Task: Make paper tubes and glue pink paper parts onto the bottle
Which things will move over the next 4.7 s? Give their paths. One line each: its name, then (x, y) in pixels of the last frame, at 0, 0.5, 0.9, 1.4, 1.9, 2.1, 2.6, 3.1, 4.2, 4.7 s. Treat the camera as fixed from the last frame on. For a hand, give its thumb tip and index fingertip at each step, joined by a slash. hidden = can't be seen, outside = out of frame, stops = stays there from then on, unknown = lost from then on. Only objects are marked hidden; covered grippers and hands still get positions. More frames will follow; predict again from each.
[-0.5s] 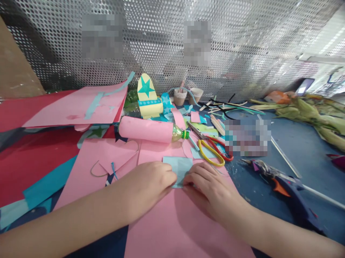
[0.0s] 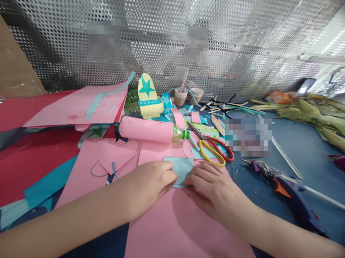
left hand: (171, 179)/(171, 192) (171, 179)/(168, 193) (170, 177)/(170, 189) (170, 178)/(171, 189) (169, 176)/(169, 190) (165, 184)/(167, 195) (172, 181)/(170, 194) (170, 180)/(167, 192) (169, 178)/(167, 191) (168, 177)/(167, 188)

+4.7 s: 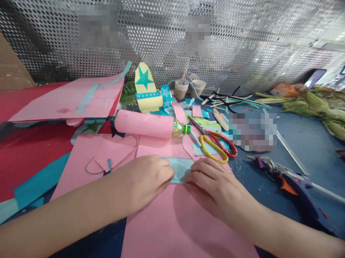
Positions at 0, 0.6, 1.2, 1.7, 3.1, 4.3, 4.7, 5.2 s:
left hand: (167, 175)/(166, 186) (167, 174)/(165, 186) (168, 174)/(165, 186) (168, 172)/(166, 184) (164, 173)/(166, 184) (164, 169)/(163, 179) (167, 169)/(166, 177) (167, 168)/(165, 177)
right hand: (187, 181)/(187, 187) (187, 180)/(186, 185) (187, 180)/(186, 183) (186, 178)/(185, 180) (188, 173)/(188, 179) (189, 174)/(187, 176) (191, 172)/(188, 176) (189, 171)/(187, 173)

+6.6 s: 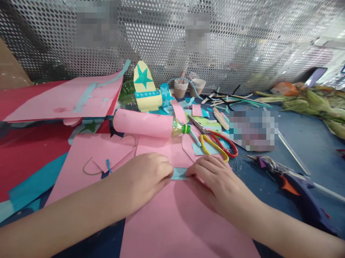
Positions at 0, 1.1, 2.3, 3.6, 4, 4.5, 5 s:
light blue paper piece: (179, 173) (179, 172) (178, 171) (186, 151) (186, 154) (198, 148) (194, 145)
left hand: (166, 176)/(163, 184) (166, 170)/(164, 182) (169, 170)/(168, 178) (180, 147)/(187, 151) (182, 148)/(180, 157) (199, 141)/(199, 148) (199, 143)/(196, 150)
right hand: (188, 176)/(189, 182) (188, 175)/(186, 180) (187, 173)/(184, 174) (198, 154)/(194, 156) (197, 159)/(187, 158) (206, 160)/(195, 164) (199, 163)/(186, 168)

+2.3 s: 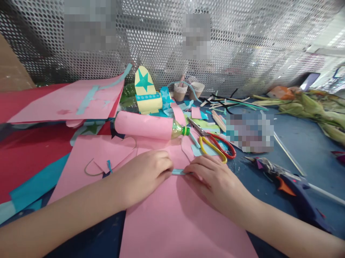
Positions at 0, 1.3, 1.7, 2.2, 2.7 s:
light blue paper piece: (178, 172) (186, 152) (186, 155) (197, 148) (194, 146)
left hand: (169, 171)/(168, 179) (180, 148)/(187, 151) (182, 149)/(181, 158) (198, 142)/(198, 148) (199, 144)/(195, 150)
right hand: (187, 174)/(184, 175) (197, 155)/(194, 157) (196, 160)/(186, 159) (205, 160)/(194, 164) (199, 162)/(186, 168)

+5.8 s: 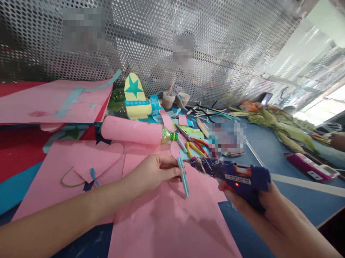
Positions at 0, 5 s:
left hand: (189, 173)/(189, 171) (189, 171)/(184, 163)

